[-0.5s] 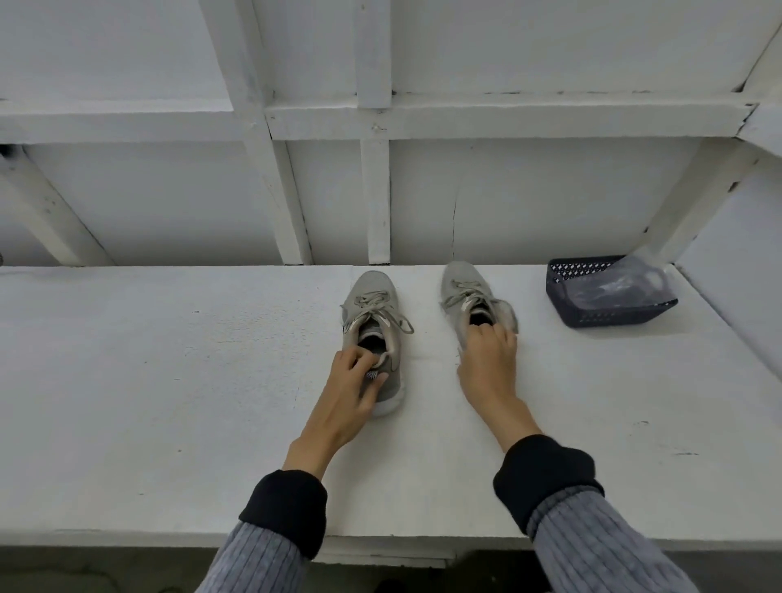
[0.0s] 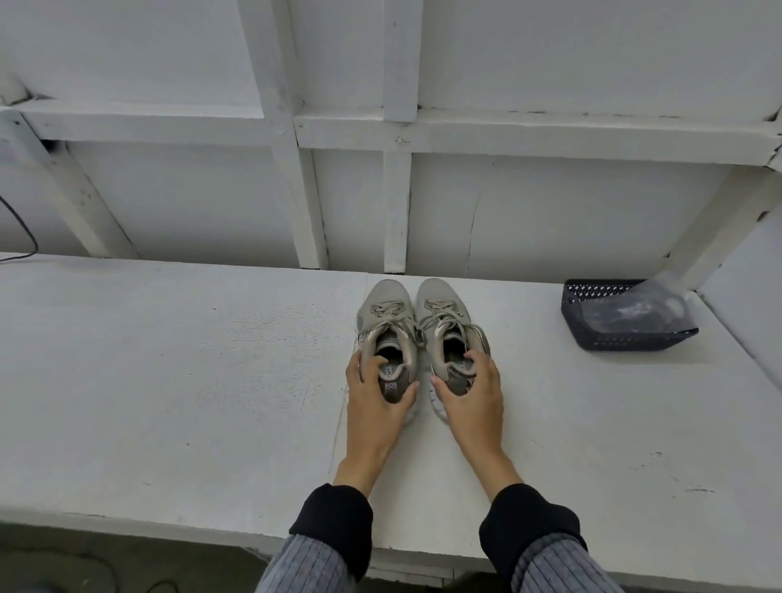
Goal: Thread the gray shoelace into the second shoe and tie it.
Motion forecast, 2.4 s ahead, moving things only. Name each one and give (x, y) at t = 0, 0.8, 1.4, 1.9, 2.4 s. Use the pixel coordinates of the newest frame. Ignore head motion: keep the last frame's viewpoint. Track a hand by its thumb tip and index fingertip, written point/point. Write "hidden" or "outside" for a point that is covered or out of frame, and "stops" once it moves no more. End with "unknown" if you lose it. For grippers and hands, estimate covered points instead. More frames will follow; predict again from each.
gray laced sneaker: (387, 344) outside outside (366, 584) (379, 519)
gray laced sneaker: (451, 341) outside outside (416, 582) (419, 521)
left hand: (419, 383)/(385, 351) outside outside outside (397, 543)/(377, 523)
right hand: (431, 377)/(463, 352) outside outside outside/(428, 587) (403, 538)/(429, 518)

